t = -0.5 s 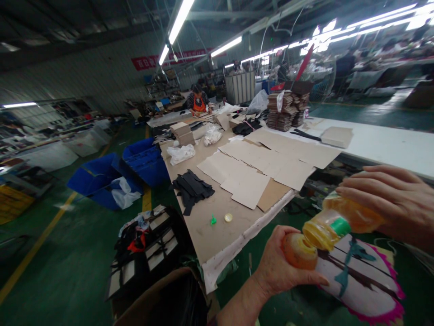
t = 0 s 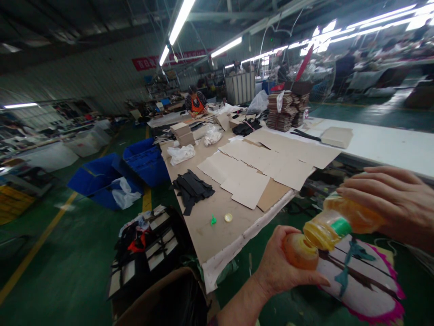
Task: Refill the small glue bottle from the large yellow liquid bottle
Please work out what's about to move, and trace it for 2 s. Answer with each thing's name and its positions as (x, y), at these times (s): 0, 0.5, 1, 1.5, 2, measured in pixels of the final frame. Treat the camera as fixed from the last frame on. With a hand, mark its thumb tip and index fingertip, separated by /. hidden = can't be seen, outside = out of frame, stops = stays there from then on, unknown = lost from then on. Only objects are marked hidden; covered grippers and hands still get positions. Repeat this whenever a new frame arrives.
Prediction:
large yellow liquid bottle with green label: (342, 220) (341, 220) (338, 218) (337, 218) (334, 216)
left hand: (333, 292)/(301, 237) (331, 292)/(299, 238) (329, 290)/(297, 236) (329, 289)/(297, 236) (326, 286)/(296, 234)
right hand: (360, 207)/(339, 197) (359, 207)/(336, 198) (355, 205)/(334, 195) (354, 204)/(333, 197) (351, 202)/(330, 195)

